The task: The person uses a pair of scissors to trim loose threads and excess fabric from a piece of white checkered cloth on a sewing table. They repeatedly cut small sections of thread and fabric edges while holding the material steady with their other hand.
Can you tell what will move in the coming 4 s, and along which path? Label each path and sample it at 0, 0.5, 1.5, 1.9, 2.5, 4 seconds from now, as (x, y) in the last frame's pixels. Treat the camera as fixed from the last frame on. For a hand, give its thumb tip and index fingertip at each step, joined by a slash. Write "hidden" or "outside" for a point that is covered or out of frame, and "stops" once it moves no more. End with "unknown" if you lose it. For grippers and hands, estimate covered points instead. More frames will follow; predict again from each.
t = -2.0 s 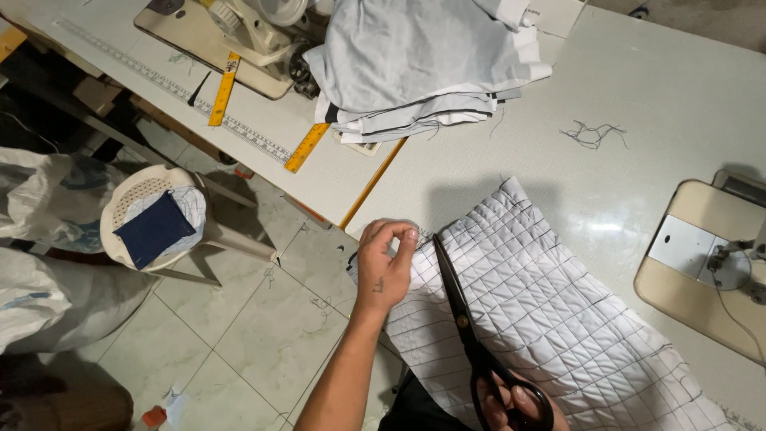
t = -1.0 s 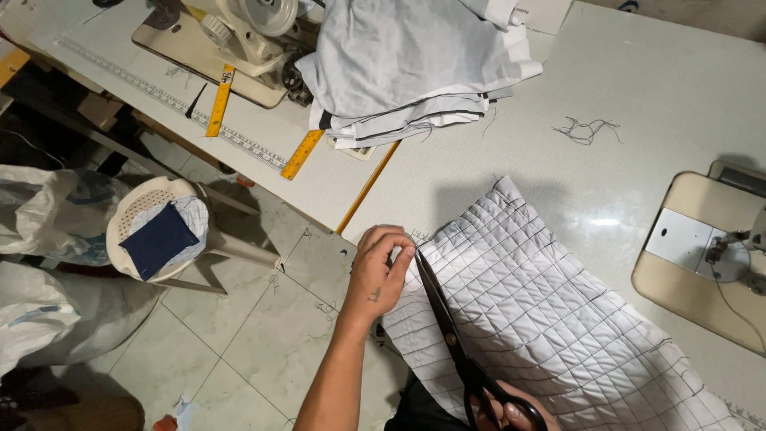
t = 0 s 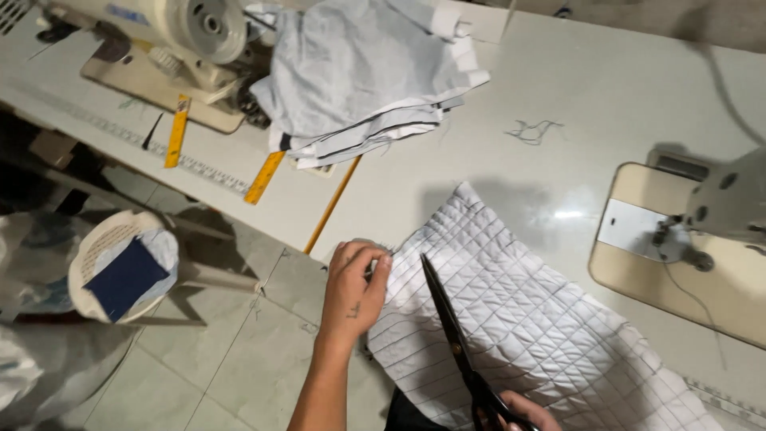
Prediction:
black tailor's scissors: (457, 348) (558, 332) (552, 310) (554, 305) (551, 308) (548, 292)
white checkered quilted cloth: (509, 326) (519, 341) (507, 331) (508, 330) stops
left hand: (386, 259)/(389, 259) (478, 210)/(486, 203) (481, 212)/(481, 213) (481, 214)/(480, 213) (482, 214)/(480, 216) (452, 222)/(454, 202)
right hand: (506, 418)/(487, 417) (592, 424)/(598, 378) (590, 405)/(604, 352) (586, 399)/(603, 347) (579, 399)/(597, 351) (567, 378)/(586, 342)

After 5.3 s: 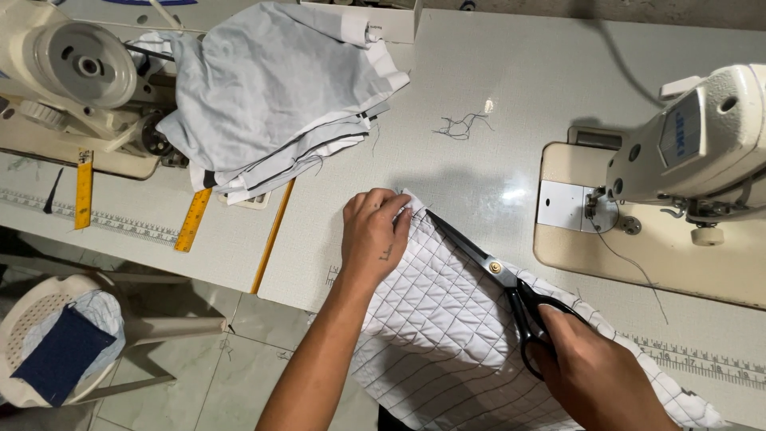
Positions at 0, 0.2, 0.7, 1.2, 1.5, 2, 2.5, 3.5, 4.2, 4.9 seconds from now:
black tailor's scissors: (496, 267) (508, 264) (494, 286) (539, 323) (544, 328) (542, 325) (565, 334) (611, 351) outside outside
left hand: (409, 212)/(410, 198) (404, 211)/(405, 189) (398, 194)/(400, 184) (407, 209)/(406, 194) stops
right hand: (534, 352)/(538, 316) (536, 350)/(543, 310) (522, 373)/(533, 331) (574, 418)/(585, 361) (580, 426)/(599, 370) (571, 427)/(590, 375) outside/(613, 389) outside/(655, 405) outside outside

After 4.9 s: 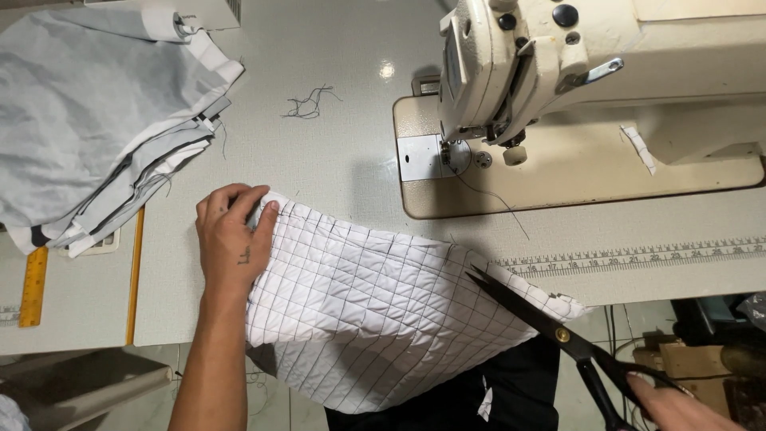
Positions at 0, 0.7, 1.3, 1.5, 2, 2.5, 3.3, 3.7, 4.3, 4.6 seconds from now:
black tailor's scissors: (564, 335) (572, 299) (575, 296) (602, 279) (617, 334) (611, 343) (611, 342) (612, 339) (625, 317) (613, 309)
right hand: (605, 424)/(624, 372) (649, 360)/(641, 315) (651, 353)/(646, 311) (668, 351)/(668, 309) (686, 414)/(684, 357) outside/(679, 368) outside/(684, 372) outside/(686, 370) (711, 398)/(700, 346) (707, 376)/(694, 328)

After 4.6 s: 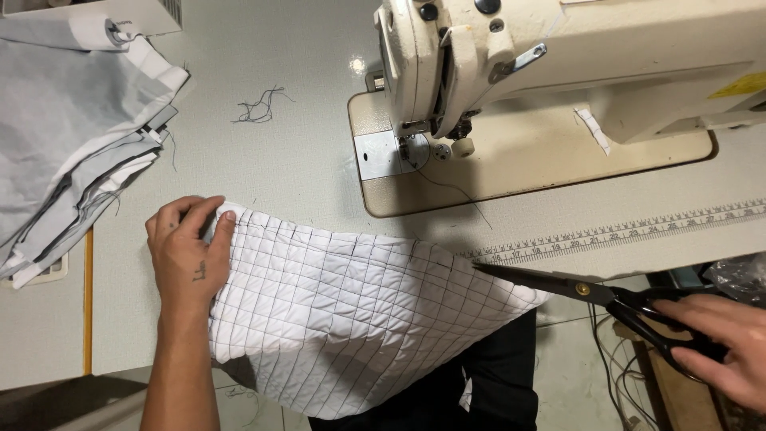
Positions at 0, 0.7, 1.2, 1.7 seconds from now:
black tailor's scissors: (583, 290) (606, 289) (532, 311) (494, 280)
white checkered quilted cloth: (342, 311) (340, 313) (334, 304) (303, 246)
left hand: (230, 216)/(224, 200) (228, 218)/(222, 200) (348, 266)/(328, 219) (297, 166)/(283, 126)
right hand: (673, 348)/(659, 302) (682, 362)/(669, 315) (612, 384)/(596, 331) (561, 359)/(559, 316)

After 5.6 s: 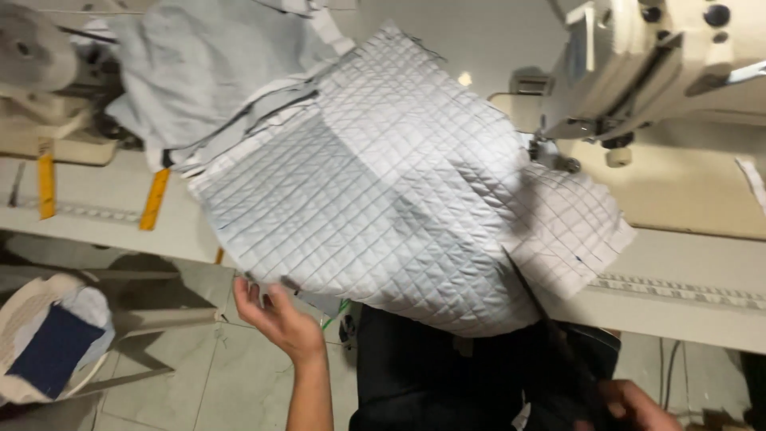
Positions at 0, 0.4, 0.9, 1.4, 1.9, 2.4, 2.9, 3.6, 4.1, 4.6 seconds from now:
black tailor's scissors: (551, 330) (527, 201) (568, 238) (569, 236) (559, 245) (561, 250) (548, 265) (419, 291) stops
white checkered quilted cloth: (401, 198) (415, 208) (421, 235) (411, 244) (424, 239) (441, 251) (445, 246) (453, 248) stops
left hand: (277, 290)/(250, 279) (321, 292)/(331, 289) (329, 330)/(319, 314) (291, 233)/(257, 201) (250, 195)/(230, 187) (359, 256)/(339, 224) (353, 219)/(344, 181) (369, 229)/(349, 193) (371, 231)/(355, 198) (373, 236)/(355, 201)
right hand: (575, 417)/(587, 389) (542, 277)/(572, 256) (585, 289)/(581, 290) (574, 300)/(595, 283) (563, 315)/(592, 293) (566, 319)/(603, 307) (550, 340)/(563, 310) (440, 347)/(445, 349) (435, 352)/(442, 348) (441, 353)/(446, 349)

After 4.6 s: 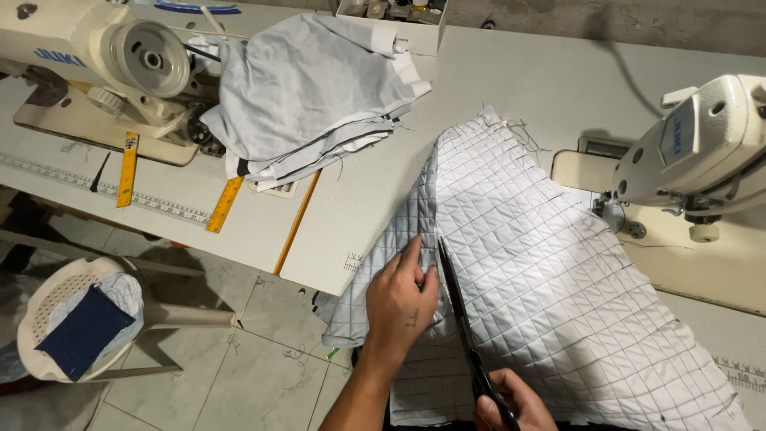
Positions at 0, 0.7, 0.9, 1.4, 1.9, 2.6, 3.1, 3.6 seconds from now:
black tailor's scissors: (463, 326) (475, 298) (475, 299) (479, 292) (495, 251) (503, 247) (503, 237) (500, 226)
left hand: (430, 269)/(417, 233) (444, 276)/(409, 227) (444, 275)/(410, 227) (443, 277)/(409, 227) (446, 276)/(410, 228) (446, 277)/(411, 228) (451, 283)/(424, 243) (451, 285)/(422, 243)
right hand: (479, 398)/(483, 394) (476, 370)/(491, 365) (477, 370)/(491, 366) (478, 367)/(495, 356) (515, 335)/(536, 311) (527, 330)/(545, 315) (526, 317)/(550, 295) (539, 309)/(551, 277)

